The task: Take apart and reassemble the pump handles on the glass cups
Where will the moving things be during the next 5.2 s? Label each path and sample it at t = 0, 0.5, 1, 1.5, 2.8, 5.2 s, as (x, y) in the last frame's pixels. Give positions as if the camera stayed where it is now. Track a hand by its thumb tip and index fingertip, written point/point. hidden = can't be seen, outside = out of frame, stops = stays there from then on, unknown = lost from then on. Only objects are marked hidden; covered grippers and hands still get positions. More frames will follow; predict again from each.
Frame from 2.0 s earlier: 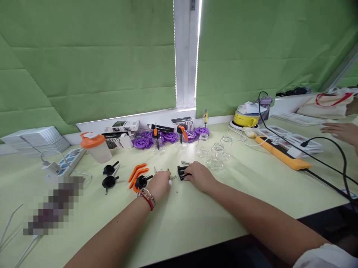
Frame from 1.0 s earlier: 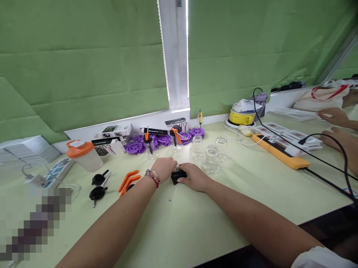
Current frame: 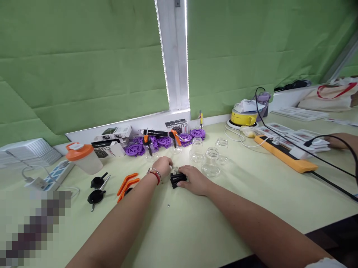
black pump head with metal spout: (129, 191) (130, 194) (130, 197) (131, 199) (131, 220) hidden
orange pump lever: hidden hidden (134, 209) (138, 217) (133, 211) (128, 193)
left hand: (169, 167)/(172, 168) (169, 169)/(173, 167) (121, 199)/(120, 201) (128, 208)/(128, 202) (117, 224)/(131, 212) (116, 180)/(113, 180)
right hand: (178, 184)/(176, 175) (179, 183)/(177, 173) (173, 210)/(169, 212) (151, 192)/(148, 192) (133, 172)/(139, 180) (177, 134)/(177, 138)

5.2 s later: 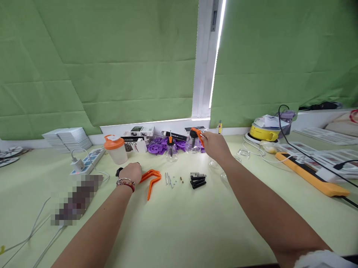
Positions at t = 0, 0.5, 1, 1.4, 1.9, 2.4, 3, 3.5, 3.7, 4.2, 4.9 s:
black pump head with metal spout: (194, 134) (161, 192) (154, 189) (154, 190) (155, 188) (148, 186) (153, 190) (160, 195) (160, 197) (163, 198) (157, 189)
orange pump lever: (200, 137) (176, 195) (168, 188) (167, 187) (168, 187) (160, 179) (165, 179) (166, 178) (168, 179) (170, 181) (157, 171)
clear glass cup: (193, 147) (156, 239) (154, 224) (154, 223) (155, 220) (153, 213) (176, 216) (183, 203) (184, 208) (186, 210) (245, 196)
black plastic tube: hidden (158, 224) (155, 218) (155, 216) (155, 213) (152, 206) (172, 207) (181, 202) (181, 205) (181, 207) (177, 182)
left hand: (143, 171)/(140, 171) (170, 197)/(169, 188) (160, 185)/(160, 190) (159, 183)/(158, 189) (162, 183)/(160, 187) (153, 178)/(152, 184) (162, 186)/(161, 184) (168, 184)/(163, 198) (169, 184)/(166, 197) (171, 185)/(168, 201) (157, 179)/(160, 188)
right hand: (204, 138)/(203, 141) (189, 183)/(191, 192) (179, 179)/(181, 179) (179, 175)/(182, 179) (180, 177)/(184, 181) (191, 188)/(187, 191) (180, 201)/(177, 202) (191, 214)/(191, 185) (195, 219)/(187, 192) (197, 230)/(185, 224) (244, 207)/(251, 189)

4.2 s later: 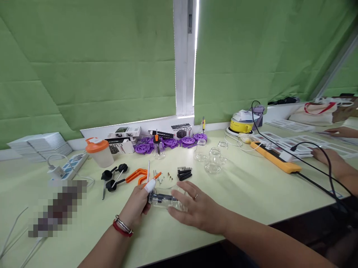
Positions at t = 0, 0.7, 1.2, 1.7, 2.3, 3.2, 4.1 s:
black pump head with metal spout: (150, 194) (144, 186) (144, 186) (156, 186) (153, 187) stops
orange pump lever: (157, 176) (143, 169) (146, 171) (152, 186) (158, 205) (158, 202) (157, 201)
clear glass cup: (171, 200) (224, 182) (208, 160) stops
black plastic tube: (167, 198) (163, 177) (163, 179) (173, 185) (167, 186) (164, 184) (162, 184)
left hand: (156, 180)/(155, 195) (143, 176)/(147, 185) (144, 176)/(146, 188) (149, 186)/(153, 183) (158, 190)/(156, 185) stops
right hand: (182, 217)/(170, 212) (223, 192)/(229, 176) (205, 170)/(217, 157) (178, 188)/(172, 189) (169, 188)/(166, 184) (166, 185)/(161, 178) (165, 185)/(163, 183)

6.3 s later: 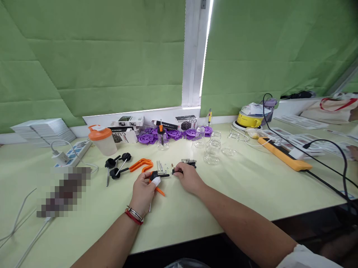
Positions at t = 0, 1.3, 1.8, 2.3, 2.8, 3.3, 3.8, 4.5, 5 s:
black pump head with metal spout: (156, 176) (146, 176) (146, 176) (147, 176) (148, 176) (148, 177) (155, 186) (143, 177) (170, 152)
orange pump lever: (160, 192) (142, 184) hidden hidden hidden (155, 190) (155, 180) (139, 190) (150, 170)
black plastic tube: (176, 170) (192, 173) (189, 172) (189, 172) (189, 172) (189, 172) (189, 172) (189, 172) hidden
small metal spring: hidden (180, 171) (186, 159) (185, 151) (188, 157) (186, 159) (186, 159) (186, 159) hidden
left hand: (161, 177)/(155, 173) (171, 173)/(174, 174) (178, 159)/(181, 161) (179, 151)/(182, 151) (181, 157)/(186, 156) (152, 178)/(143, 181) (146, 194)/(154, 186) (143, 183)/(144, 177) (145, 171)/(147, 171)
right hand: (176, 173)/(175, 174) (192, 173)/(190, 172) (190, 170)/(188, 163) (190, 170)/(188, 163) (190, 171)/(188, 162) (184, 173)/(181, 165) (153, 174)/(158, 182) (151, 171)/(152, 173) (174, 155)/(174, 147)

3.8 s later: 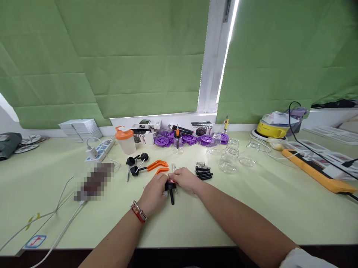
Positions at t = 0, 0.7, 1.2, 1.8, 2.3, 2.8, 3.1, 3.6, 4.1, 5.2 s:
black pump head with metal spout: (171, 186) (160, 176) (187, 155) (143, 157) (142, 156) (137, 170) stops
orange pump lever: (170, 181) (155, 189) (165, 171) (156, 176) (156, 176) hidden hidden hidden hidden hidden
clear glass cup: (178, 147) (178, 147) (178, 147) (177, 146) (177, 149) (166, 208) (170, 206) (164, 202) (163, 198) (182, 187)
black pump assembly with orange lever: (177, 133) (177, 133) (177, 133) (177, 133) (177, 131) (166, 171) (167, 173) (163, 171) stops
left hand: (162, 192)/(169, 186) (159, 182)/(161, 176) (161, 171)/(163, 172) (138, 158)/(139, 157) (142, 157)/(141, 160) (176, 170)/(174, 164) (176, 172)/(175, 167) (171, 168)/(172, 165) (170, 167)/(172, 165) (167, 163)/(165, 162)
right hand: (169, 175)/(174, 183) (168, 171)/(168, 174) (191, 158)/(190, 151) (174, 139)/(182, 127) (174, 143)/(180, 136) (191, 156)/(190, 168) (186, 160)/(190, 171) (188, 161)/(189, 167) (186, 162)/(186, 166) (185, 180)/(183, 175)

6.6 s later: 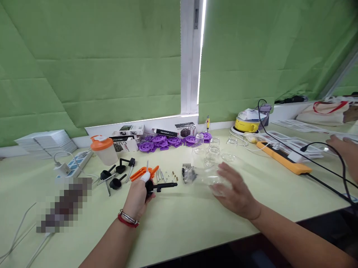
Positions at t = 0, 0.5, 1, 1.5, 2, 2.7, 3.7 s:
clear glass cup: (210, 179) (231, 161) stops
black pump assembly with orange lever: (149, 185) (150, 182) (160, 191) (159, 188) (159, 186) (158, 185) (154, 185)
left hand: (150, 172)/(152, 179) (153, 175)/(150, 172) (160, 178)/(158, 172) (163, 189)/(160, 184) (164, 186)/(162, 181) (164, 186)/(162, 180) (158, 185)/(156, 181)
right hand: (215, 190)/(213, 186) (226, 171)/(237, 160) (185, 188)/(175, 183) (176, 187)/(173, 189) (172, 187)/(168, 183) stops

